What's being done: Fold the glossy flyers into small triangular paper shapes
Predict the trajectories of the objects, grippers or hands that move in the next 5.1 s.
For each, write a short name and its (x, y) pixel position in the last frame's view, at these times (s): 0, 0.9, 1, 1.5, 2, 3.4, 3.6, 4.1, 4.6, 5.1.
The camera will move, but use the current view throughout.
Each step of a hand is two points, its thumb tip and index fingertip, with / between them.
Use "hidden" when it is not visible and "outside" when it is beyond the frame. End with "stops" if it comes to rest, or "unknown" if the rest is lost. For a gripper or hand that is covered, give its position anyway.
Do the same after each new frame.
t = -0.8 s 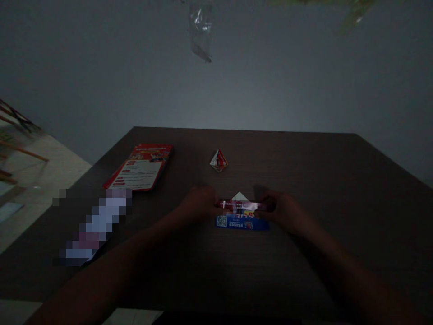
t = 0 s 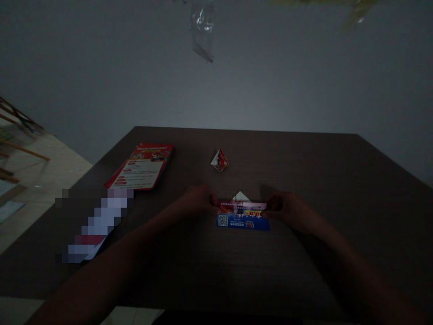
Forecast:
partly folded glossy flyer: (242, 211) (242, 212) (242, 212) (243, 197) (248, 200) (249, 211) (250, 212) (248, 218) (242, 218) (241, 213)
left hand: (221, 213)/(216, 210) (221, 214)/(218, 208) (222, 214)/(220, 208) (231, 204)/(226, 200) (240, 204)/(238, 200) (236, 214)/(243, 209) (237, 215)/(244, 209) (240, 225)/(246, 215) (231, 216)/(243, 210) (229, 204)/(236, 203)
right hand: (265, 214)/(265, 207) (265, 214)/(265, 207) (264, 214)/(263, 207) (259, 203)/(260, 200) (252, 208)/(250, 204) (256, 215)/(247, 207) (254, 216)/(248, 210) (254, 220)/(247, 215) (253, 241)/(244, 214) (259, 220)/(245, 206)

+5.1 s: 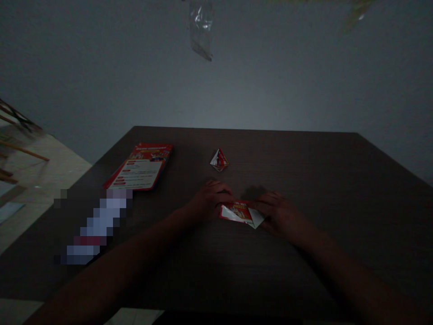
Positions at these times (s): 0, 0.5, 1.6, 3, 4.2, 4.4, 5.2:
partly folded glossy flyer: (241, 213) (249, 216) (243, 208) (242, 214) (244, 206) stops
left hand: (229, 204)/(236, 203) (244, 234)/(250, 220) (227, 216)/(239, 213) (236, 221)/(242, 217) (239, 215)/(232, 213) (238, 214)/(232, 212) (245, 215)/(231, 212)
right hand: (259, 220)/(245, 206) (253, 232)/(243, 205) (265, 206)/(253, 202) (255, 222)/(250, 222) (252, 214)/(247, 208) stops

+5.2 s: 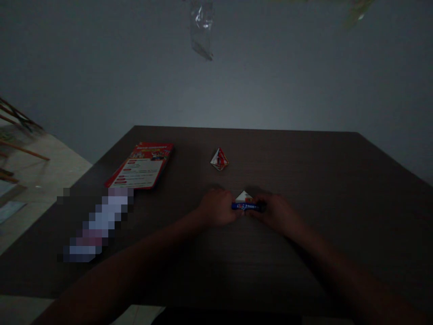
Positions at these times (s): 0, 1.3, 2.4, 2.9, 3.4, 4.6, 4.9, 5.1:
partly folded glossy flyer: (244, 203) (244, 206) (244, 204) (247, 205) (247, 204) (246, 191) (249, 183) (257, 185)
left hand: (245, 213)/(231, 211) (223, 213)/(216, 211) (223, 213)/(229, 202) (230, 210)/(231, 203) (229, 207)/(230, 205) (234, 200)/(234, 201) (236, 199)/(237, 194) (239, 203)/(241, 196)
right hand: (250, 211)/(249, 205) (266, 213)/(267, 206) (265, 211)/(262, 203) (259, 210)/(261, 208) (260, 208)/(260, 208) (266, 199)/(265, 193) (256, 206)/(253, 189) (248, 207)/(244, 193)

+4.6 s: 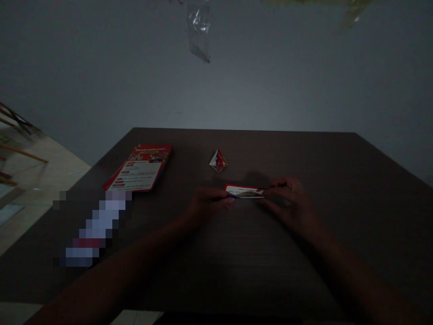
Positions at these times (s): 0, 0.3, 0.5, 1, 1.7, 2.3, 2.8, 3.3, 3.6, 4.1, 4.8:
partly folded glossy flyer: (245, 192) (248, 185) (256, 187) (261, 180) (264, 181) (265, 179) (250, 176) (254, 190) (252, 191) (244, 193) (247, 180)
left hand: (233, 201)/(233, 203) (235, 201)/(236, 196) (238, 205)/(240, 198) (235, 204)/(231, 200) (245, 205)/(244, 207) (245, 203)/(244, 210) (236, 198)/(233, 212) (235, 201)/(232, 211) (230, 185)/(231, 193) (228, 182)/(227, 186) (243, 210)/(247, 193)
right hand: (265, 201)/(264, 195) (255, 208)/(252, 191) (247, 209)/(243, 195) (252, 204)/(250, 202) (253, 203)/(252, 203) (253, 204)/(252, 202) (257, 207)/(258, 202) (268, 188)/(274, 180) (260, 193)/(262, 188) (259, 194)/(260, 190) (262, 189)/(262, 188)

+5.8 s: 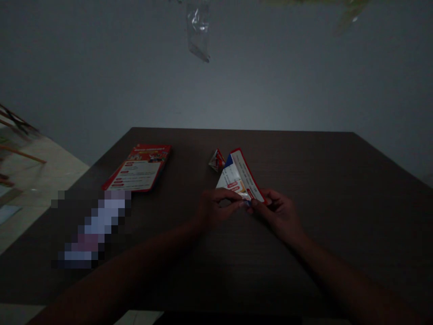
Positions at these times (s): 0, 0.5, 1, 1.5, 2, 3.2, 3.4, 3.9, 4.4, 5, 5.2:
partly folded glossy flyer: (237, 179) (233, 178) (238, 179) (238, 179) (238, 188) (247, 179) (248, 180) (250, 181) (251, 182) (245, 201) (245, 206)
left hand: (244, 205)/(243, 202) (242, 202)/(241, 201) (242, 203)/(241, 200) (244, 202)/(241, 201) (232, 204)/(234, 197) (228, 191)/(228, 194) (228, 189)/(228, 190) (230, 186)/(224, 191) (231, 190)/(229, 185) (227, 202)/(230, 203) (226, 205)/(230, 207)
right hand: (252, 201)/(251, 198) (245, 209)/(247, 205) (247, 205)/(245, 210) (248, 202)/(243, 213) (267, 189)/(263, 180) (266, 190)/(264, 188) (266, 190)/(265, 190) (267, 188)/(278, 194) (267, 187)/(267, 185) (264, 205)/(260, 206) (264, 207)/(258, 209)

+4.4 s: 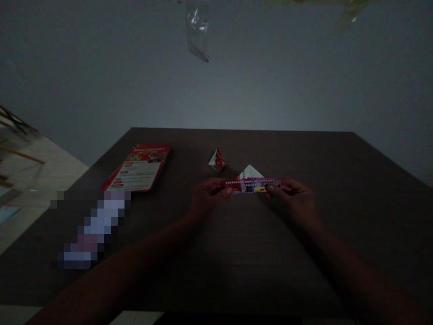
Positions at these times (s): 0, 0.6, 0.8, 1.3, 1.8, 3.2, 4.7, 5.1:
partly folded glossy flyer: (251, 181) (245, 201) (245, 206) (244, 208) (244, 209) (242, 206) (243, 204) (241, 203)
left hand: (232, 190)/(229, 185) (227, 202)/(230, 203) (226, 205)/(230, 207) (227, 206)/(228, 206) (228, 206)/(229, 203) (225, 200)/(222, 196) (236, 206)/(230, 204) (242, 210)/(230, 203)
right hand: (267, 187)/(268, 184) (264, 205)/(260, 206) (264, 207)/(258, 209) (262, 208)/(260, 209) (259, 206)/(259, 204) (263, 203)/(262, 200) (257, 205)/(252, 203) (251, 207)/(251, 204)

